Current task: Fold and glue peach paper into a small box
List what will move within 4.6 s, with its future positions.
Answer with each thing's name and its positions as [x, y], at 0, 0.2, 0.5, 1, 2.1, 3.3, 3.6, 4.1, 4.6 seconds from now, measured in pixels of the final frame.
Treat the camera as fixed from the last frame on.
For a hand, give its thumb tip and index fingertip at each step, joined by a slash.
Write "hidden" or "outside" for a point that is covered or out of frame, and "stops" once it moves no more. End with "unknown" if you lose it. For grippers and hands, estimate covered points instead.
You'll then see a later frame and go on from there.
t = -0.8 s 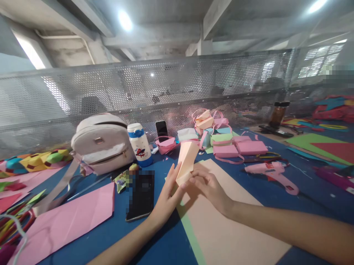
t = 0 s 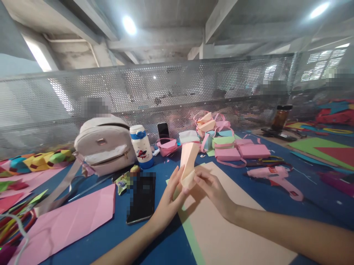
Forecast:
folded peach paper box: [189, 166] [188, 166] [190, 166] [191, 167] [193, 168] stops

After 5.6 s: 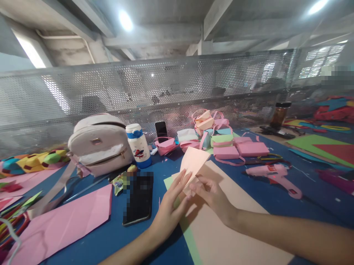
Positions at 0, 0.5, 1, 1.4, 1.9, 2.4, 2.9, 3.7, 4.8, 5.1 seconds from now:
folded peach paper box: [192, 169] [192, 168] [192, 168] [192, 168] [191, 168] [191, 169] [180, 178] [182, 201] [177, 185] [187, 170]
left hand: [191, 194]/[191, 174] [188, 194]/[186, 186] [187, 192]/[184, 187] [187, 191]/[184, 188] [186, 192]/[183, 187] [189, 194]/[188, 183] [174, 178]/[190, 168] [175, 189]/[178, 198] [171, 175]/[176, 169] [193, 198]/[183, 177]
right hand: [190, 183]/[187, 187] [190, 182]/[188, 186] [190, 184]/[187, 189] [189, 183]/[187, 191] [189, 183]/[187, 189] [189, 184]/[187, 193] [187, 188]/[188, 197] [182, 206]/[187, 209] [185, 187]/[189, 190] [188, 178]/[187, 182]

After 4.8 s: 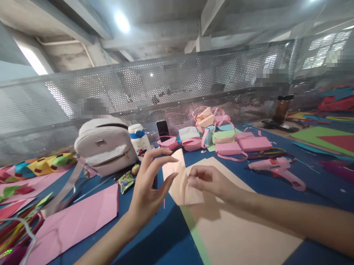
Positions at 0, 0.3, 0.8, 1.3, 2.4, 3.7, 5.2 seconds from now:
folded peach paper box: [180, 180] [189, 166] [191, 164] [190, 168] [193, 172] stops
left hand: [173, 171]/[179, 165] [196, 193]/[186, 173] [191, 188]/[188, 176] [184, 182]/[185, 181] [187, 190]/[186, 189] [185, 190]/[187, 192] [186, 189]/[188, 193]
right hand: [188, 182]/[192, 185] [191, 174]/[190, 178] [190, 175]/[183, 181] [188, 185]/[181, 186] [188, 193]/[179, 190] [187, 193]/[180, 195] [188, 192]/[181, 190]

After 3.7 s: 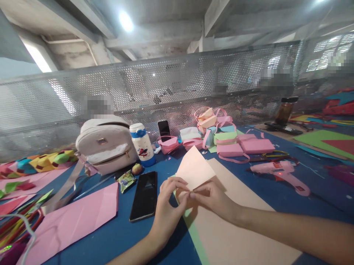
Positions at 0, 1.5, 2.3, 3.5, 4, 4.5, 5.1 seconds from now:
folded peach paper box: [194, 172] [195, 172] [193, 171] [193, 168] [183, 164] stops
left hand: [185, 191]/[188, 193] [186, 190]/[188, 194] [186, 189]/[188, 193] [186, 190]/[169, 163] [183, 184]/[162, 162] [185, 186]/[162, 162] [185, 187]/[164, 162]
right hand: [187, 195]/[180, 196] [188, 194]/[181, 191] [189, 192]/[186, 190] [195, 180]/[193, 181] [200, 176]/[199, 177] [195, 199]/[184, 191] [194, 196]/[183, 189]

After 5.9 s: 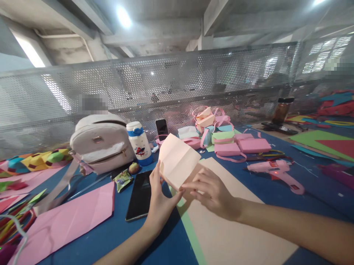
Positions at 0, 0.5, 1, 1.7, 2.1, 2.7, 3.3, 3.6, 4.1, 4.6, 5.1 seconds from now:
folded peach paper box: [179, 163] [179, 163] [178, 163] [176, 162] [177, 162] [177, 163] [176, 162] [177, 162] [178, 162] [183, 164] [185, 168]
right hand: [192, 192]/[181, 186] [191, 195]/[180, 189] [192, 193]/[180, 189] [191, 186]/[182, 185] [191, 189]/[180, 185] [190, 191]/[179, 187] [190, 188]/[181, 184] [190, 190]/[200, 192] [194, 190]/[200, 193] [187, 191]/[187, 191] [183, 192]/[183, 191]

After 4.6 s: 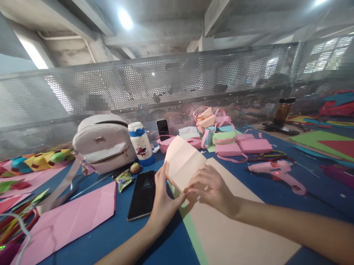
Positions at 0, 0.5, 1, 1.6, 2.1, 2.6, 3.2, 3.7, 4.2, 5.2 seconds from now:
folded peach paper box: [184, 164] [186, 168] [188, 171] [188, 170] [188, 169] [189, 169] [189, 167] [187, 167] [186, 170] [186, 171]
right hand: [188, 190]/[188, 191] [184, 192]/[184, 191] [185, 190]/[185, 191] [189, 183]/[188, 188] [185, 189]/[186, 192] [198, 174]/[196, 176] [196, 175]/[194, 178] [195, 175]/[197, 179] [196, 174]/[198, 179] [198, 172]/[199, 177]

